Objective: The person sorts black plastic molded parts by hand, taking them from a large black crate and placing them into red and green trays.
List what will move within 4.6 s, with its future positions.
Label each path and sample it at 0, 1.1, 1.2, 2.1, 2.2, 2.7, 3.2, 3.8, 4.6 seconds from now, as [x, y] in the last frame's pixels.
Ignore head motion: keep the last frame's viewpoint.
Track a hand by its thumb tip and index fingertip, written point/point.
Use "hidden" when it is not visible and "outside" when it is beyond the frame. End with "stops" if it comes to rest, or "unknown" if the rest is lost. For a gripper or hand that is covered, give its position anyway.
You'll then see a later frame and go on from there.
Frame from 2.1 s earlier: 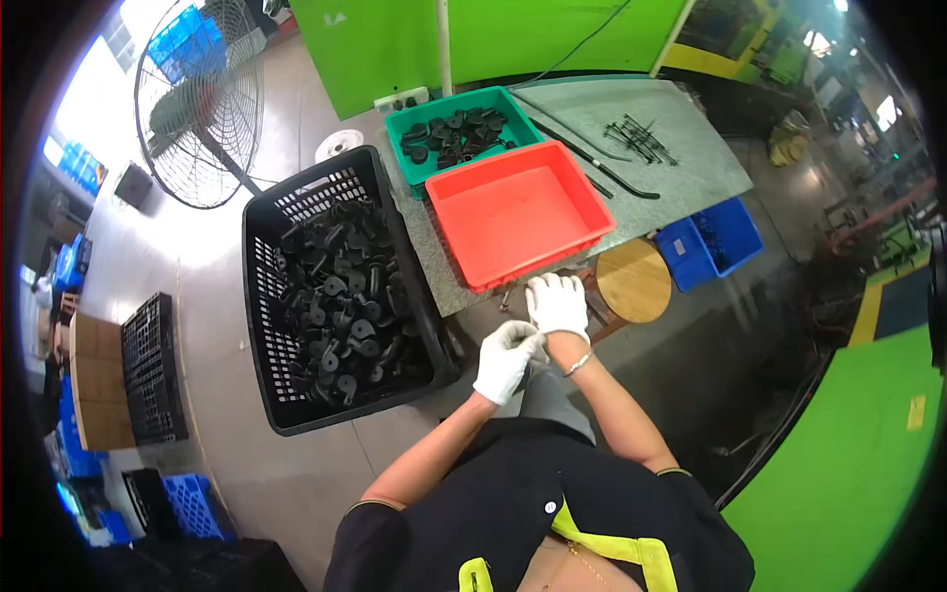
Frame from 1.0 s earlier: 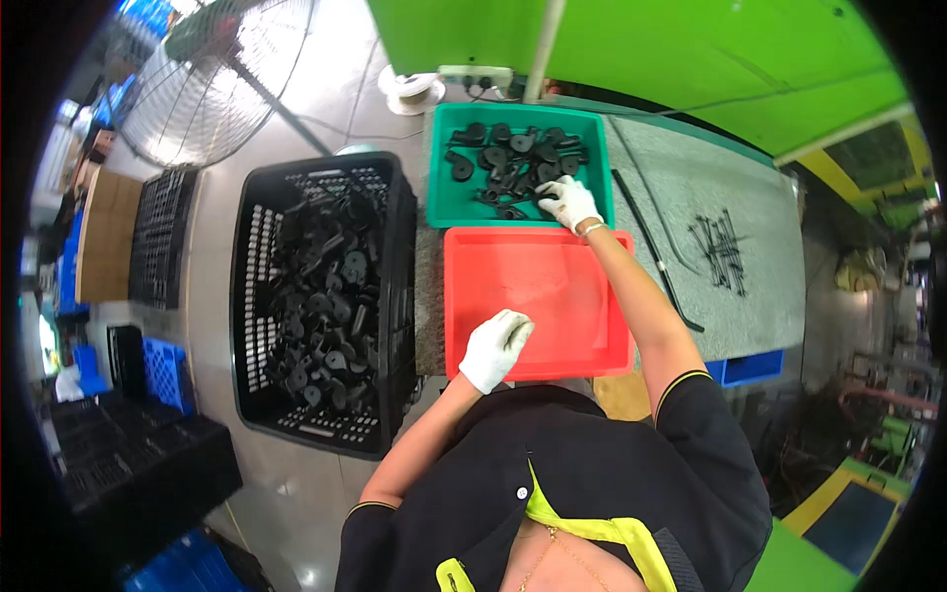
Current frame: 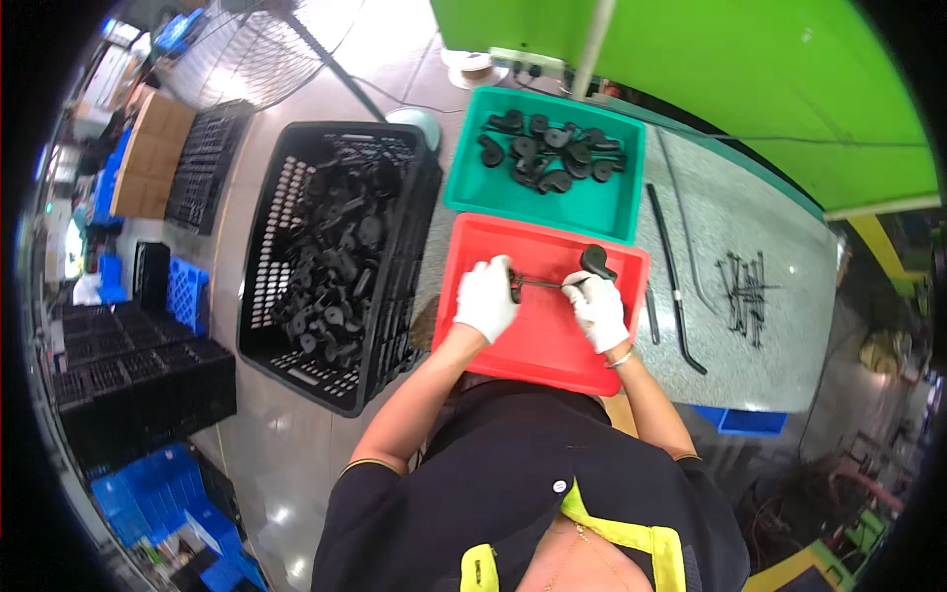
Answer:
black molded runner with parts: [553, 284] [718, 269] [720, 266] hidden hidden hidden hidden hidden hidden
black molded runner with parts: hidden hidden hidden [577, 157] [572, 158] [568, 159] [567, 172] [559, 268] [554, 284]
left hand: [510, 287]/[506, 266] [552, 320]/[538, 296] [549, 317]/[535, 293] [523, 309]/[518, 279] [521, 311]/[515, 281] [521, 271]/[503, 240] [539, 287]/[519, 258] [543, 267]/[536, 224] [508, 273]/[511, 253]
right hand: [567, 288]/[567, 284] [708, 259]/[706, 265] [714, 261]/[714, 268] [583, 162]/[582, 147] [563, 162]/[562, 151] [576, 155]/[571, 148] [559, 176]/[562, 170] [577, 272]/[570, 277] [574, 289]/[570, 290]

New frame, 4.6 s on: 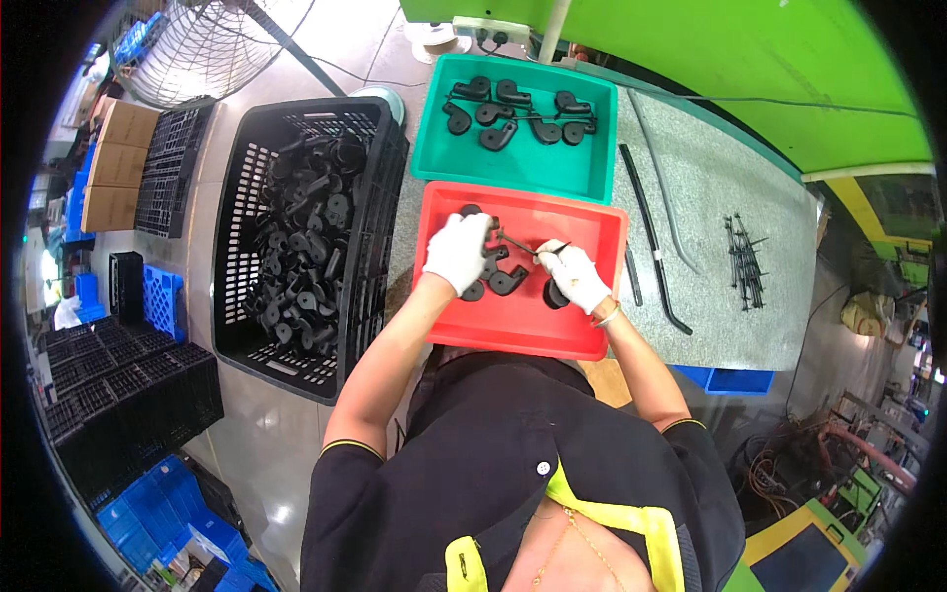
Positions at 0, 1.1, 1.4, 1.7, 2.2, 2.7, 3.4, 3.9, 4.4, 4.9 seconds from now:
black molded runner with parts: [527, 252] [577, 250] [692, 244] [727, 238] hidden hidden hidden hidden hidden hidden
black molded runner with parts: [536, 118] [536, 118] [536, 118] [536, 118] [536, 123] [534, 247] [570, 256] [569, 214] [691, 248] hidden
left hand: [478, 243]/[480, 223] [537, 273]/[542, 256] [519, 269]/[515, 252] [509, 271]/[507, 248] [492, 274]/[479, 244] [519, 269]/[509, 232] [552, 283]/[549, 226] [547, 271]/[545, 232] [538, 283]/[537, 258] [534, 290]/[528, 249]
right hand: [548, 255]/[544, 256] [595, 220]/[585, 222] [692, 245]/[692, 246] [701, 213]/[714, 213] [549, 123]/[552, 124] [535, 248]/[534, 248] [570, 241]/[556, 248] [579, 216]/[562, 215] [672, 243]/[680, 239] [567, 136]/[568, 125]

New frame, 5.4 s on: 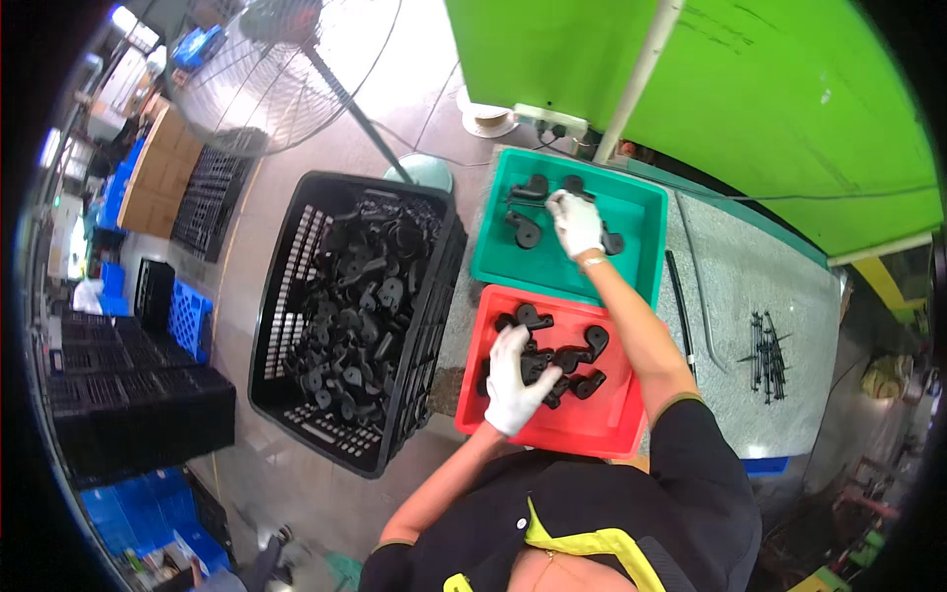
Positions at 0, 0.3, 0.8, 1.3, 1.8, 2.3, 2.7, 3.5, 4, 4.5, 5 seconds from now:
green plastic tray: [571, 228] [571, 228] [571, 228] [571, 228] [571, 228] [571, 228] [571, 228] [581, 247] [747, 496] outside outside
black molded runner with parts: [559, 207] [559, 315] [575, 354] [630, 338] [587, 347] [748, 352] [730, 375] stops
left hand: [555, 372]/[525, 330] [576, 359]/[519, 281] [561, 366]/[551, 345] [587, 397]/[576, 327] [574, 397]/[576, 376] [576, 407]/[579, 368] [521, 369]/[509, 340] [477, 363]/[461, 353] [474, 353]/[458, 328] [451, 331]/[439, 305] [693, 455]/[697, 406]
right hand: [550, 205]/[553, 206] [577, 312]/[573, 315] [585, 352]/[579, 356] [645, 332]/[623, 334] [616, 347]/[599, 349] [741, 346]/[756, 344] [711, 297]/[715, 290] [679, 224]/[673, 220] [750, 579]/[757, 556] outside outside

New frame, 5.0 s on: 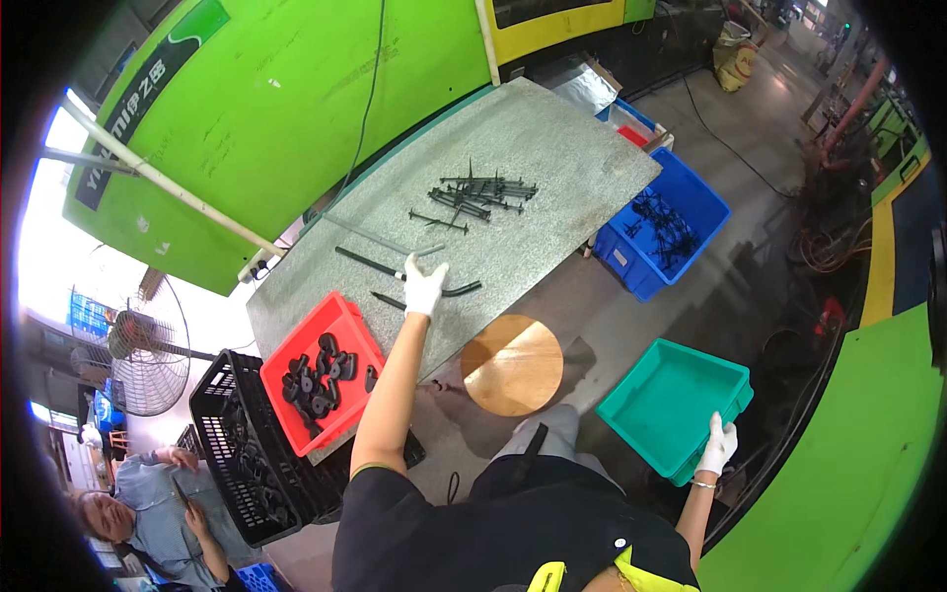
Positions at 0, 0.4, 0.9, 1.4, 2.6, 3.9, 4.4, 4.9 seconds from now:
green plastic tray: [675, 408] [706, 384] [723, 367] [740, 340] [809, 211] [740, 124] [733, 121] [726, 117]
red tray of untrimmed black parts: [632, 136] [632, 136] [632, 136] [632, 136] [632, 136] [632, 136] [632, 136] [650, 145]
bunch of black plastic runners: [482, 194] [478, 203] [500, 217] [601, 200] [680, 231] stops
black molded runner with parts: hidden hidden hidden hidden [673, 156] [635, 183] [631, 187] [640, 153]
left hand: [446, 266]/[408, 254] [475, 205]/[433, 210] [503, 222]/[484, 195] [615, 192]/[608, 169] [712, 218]/[704, 222] [642, 191]/[642, 198] [631, 212]/[635, 215] [670, 184]/[672, 192]
right hand: [717, 414]/[716, 429] [745, 388]/[742, 404] [758, 371]/[750, 383] [777, 342]/[773, 351] [832, 208]/[832, 214] [758, 107]/[759, 109] [754, 101]/[759, 104] [746, 98]/[748, 98]

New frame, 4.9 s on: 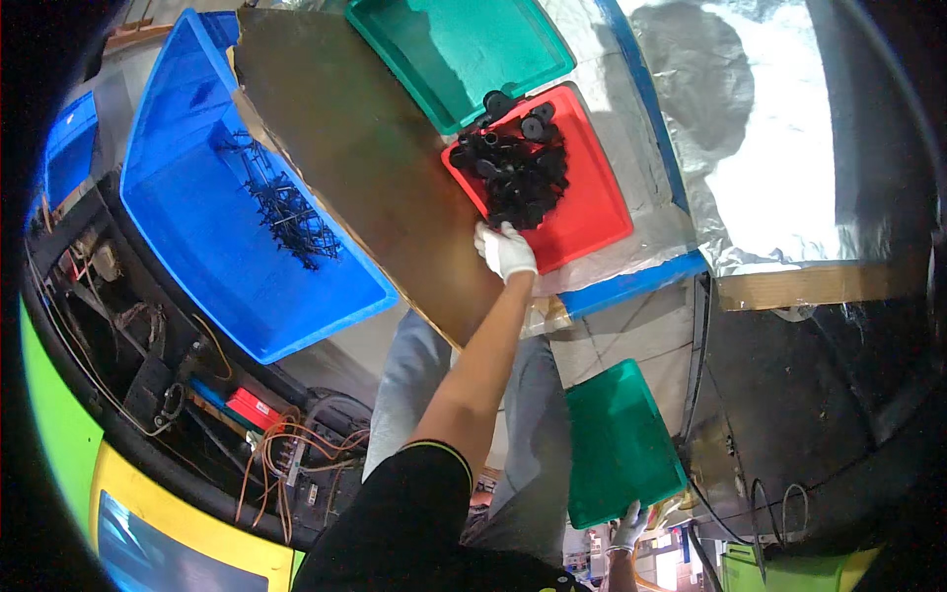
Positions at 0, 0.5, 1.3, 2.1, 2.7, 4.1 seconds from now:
green plastic tray: [621, 444] [626, 444] [641, 471] [581, 208] [512, 241] [512, 241]
red tray of untrimmed black parts: [539, 178] [550, 171] [511, 249] [292, 396] [317, 439] [214, 469]
left hand: [503, 221]/[481, 219] [500, 194]/[494, 188] [433, 311]/[428, 291] [285, 461]/[285, 457] [336, 488]/[342, 463] [234, 466]/[230, 453]
right hand: [637, 502]/[640, 497] [633, 501]/[635, 497] [638, 526]/[644, 517] [605, 283]/[610, 272] [535, 361]/[530, 350] [210, 431]/[198, 411]

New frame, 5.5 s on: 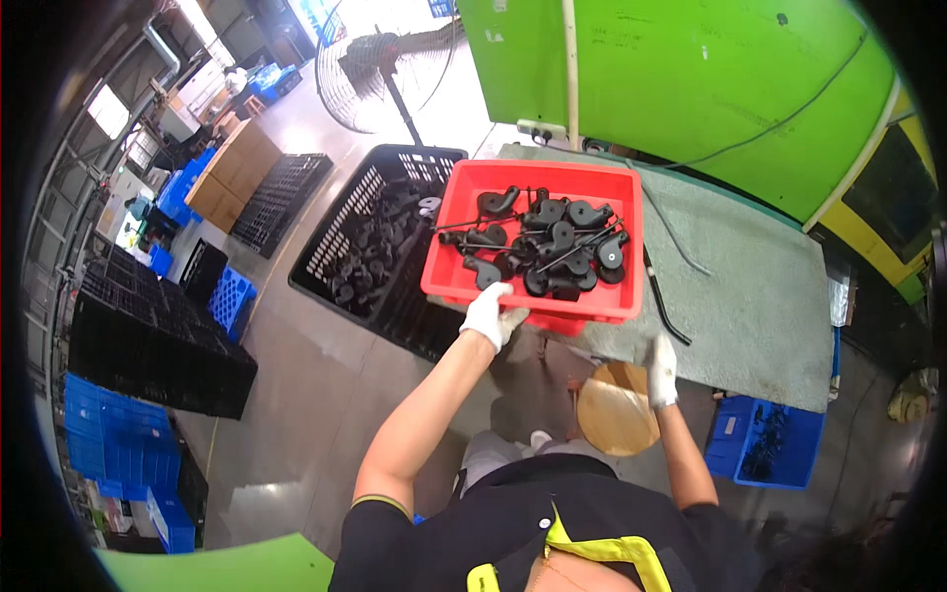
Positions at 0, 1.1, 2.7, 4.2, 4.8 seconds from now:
red tray of untrimmed black parts: [536, 241] [560, 231] [509, 249] stops
round wooden stool: [620, 408] [623, 474] [522, 496] hidden hidden
left hand: [510, 280]/[511, 284] [522, 230]/[528, 243] [403, 425]/[411, 424] [563, 462]/[561, 461] [542, 470]/[538, 463]
right hand: [660, 336]/[648, 342] [597, 494]/[592, 495] [545, 488]/[550, 491] [652, 404]/[662, 398] [646, 383]/[666, 373]

